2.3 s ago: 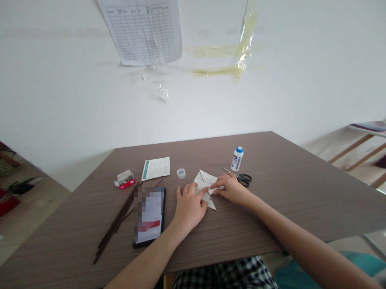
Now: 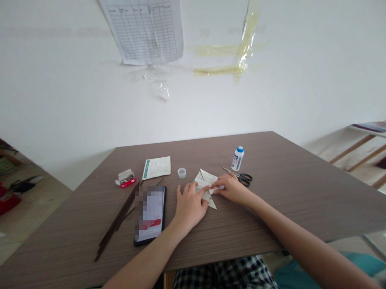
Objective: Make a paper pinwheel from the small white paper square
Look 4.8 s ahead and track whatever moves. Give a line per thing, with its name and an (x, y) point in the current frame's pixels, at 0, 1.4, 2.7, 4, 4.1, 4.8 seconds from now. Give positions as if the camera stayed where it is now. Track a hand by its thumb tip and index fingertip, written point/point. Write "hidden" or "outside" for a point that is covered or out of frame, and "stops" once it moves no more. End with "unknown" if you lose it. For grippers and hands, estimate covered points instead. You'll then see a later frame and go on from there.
left hand: (200, 199)/(207, 188) (200, 199)/(207, 186) (200, 199)/(207, 189) (194, 194)/(202, 186) (195, 194)/(203, 186) (199, 191)/(200, 180)
right hand: (213, 191)/(210, 192) (214, 191)/(211, 189) (214, 186)/(211, 187) (220, 185)/(214, 186) (219, 186)/(214, 187) (219, 189)/(214, 189)

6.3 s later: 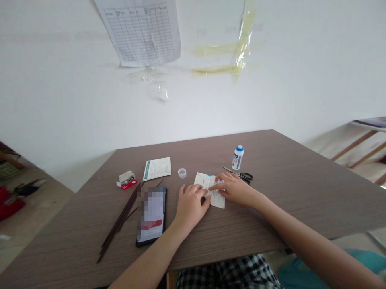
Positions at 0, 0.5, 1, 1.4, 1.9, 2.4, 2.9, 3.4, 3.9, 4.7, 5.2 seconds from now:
glue bottle with blue top: (238, 157) (238, 157) (238, 157) (238, 157) (238, 157) (238, 157) (238, 157) (238, 157) (238, 157) (245, 152) (227, 168)
left hand: (205, 196)/(208, 195) (201, 197)/(207, 191) (202, 197)/(208, 190) (202, 198)/(208, 192) (202, 198)/(209, 193) (202, 198)/(209, 192) (202, 198)/(208, 189) (202, 197)/(206, 188) (204, 197)/(207, 189) (204, 204)/(207, 192) (207, 205)/(209, 194)
right hand: (220, 190)/(209, 191) (215, 191)/(209, 188) (216, 191)/(209, 191) (217, 190)/(209, 191) (220, 186)/(210, 191) (221, 188)/(209, 190) (220, 187)/(209, 189) (219, 185)/(208, 180) (235, 161)/(246, 154) (245, 151)/(239, 145) (218, 173)/(220, 169)

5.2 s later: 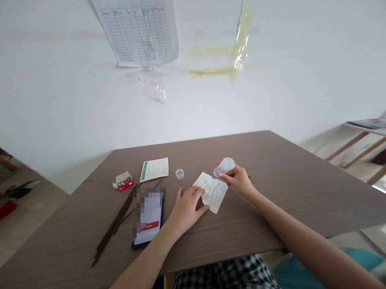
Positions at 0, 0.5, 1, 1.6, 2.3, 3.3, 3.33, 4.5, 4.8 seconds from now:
glue bottle with blue top: (224, 169) (213, 177) (211, 178) (224, 170) (242, 155) (242, 159) stops
left hand: (204, 206)/(206, 195) (205, 204)/(207, 195) (205, 205)/(207, 196) (206, 204)/(207, 196) (204, 205)/(208, 194) (201, 202)/(206, 194) (201, 202)/(206, 194) (198, 200)/(205, 195) (198, 200)/(205, 194)
right hand: (215, 174)/(217, 170) (202, 178)/(214, 180) (200, 179)/(212, 180) (213, 173)/(216, 164) (241, 160)/(233, 154) (241, 159)/(238, 153) (241, 158)/(239, 151) (213, 203)/(214, 204) (211, 194)/(212, 196)

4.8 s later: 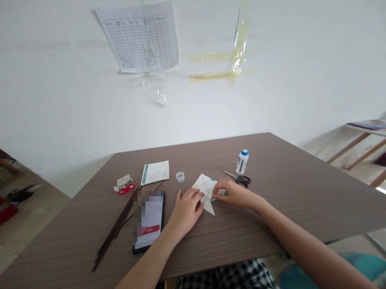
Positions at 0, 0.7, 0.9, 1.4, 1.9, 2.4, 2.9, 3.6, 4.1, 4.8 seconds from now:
right hand: (211, 197)/(213, 199) (208, 192)/(210, 195) (209, 193)/(210, 195) (208, 193)/(210, 196) (208, 192)/(210, 195) (210, 192)/(208, 196) (212, 199)/(207, 197) stops

